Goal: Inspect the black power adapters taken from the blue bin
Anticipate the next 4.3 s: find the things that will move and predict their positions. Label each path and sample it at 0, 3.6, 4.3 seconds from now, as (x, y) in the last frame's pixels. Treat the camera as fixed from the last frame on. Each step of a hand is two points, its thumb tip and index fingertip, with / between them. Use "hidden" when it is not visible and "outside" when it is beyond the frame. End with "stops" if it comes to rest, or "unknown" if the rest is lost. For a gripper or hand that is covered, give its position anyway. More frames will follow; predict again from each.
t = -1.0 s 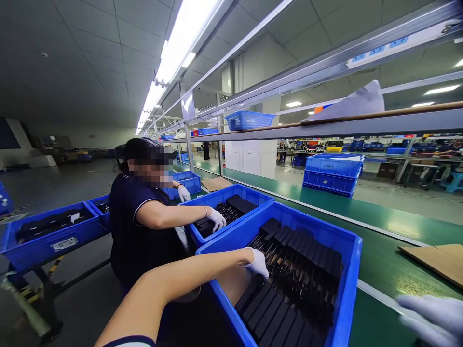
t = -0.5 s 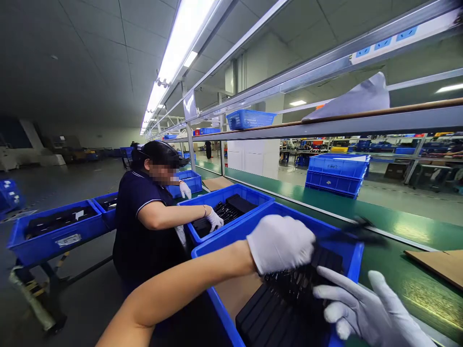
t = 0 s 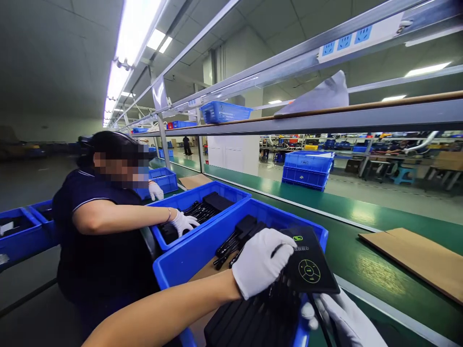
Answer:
black power adapter with cables: (307, 260) (307, 276) (321, 274)
left hand: (291, 250)/(296, 250) (280, 236)/(302, 257) (332, 298)/(317, 257)
right hand: (321, 284)/(305, 283) (308, 309)/outside (323, 319)/(318, 320)

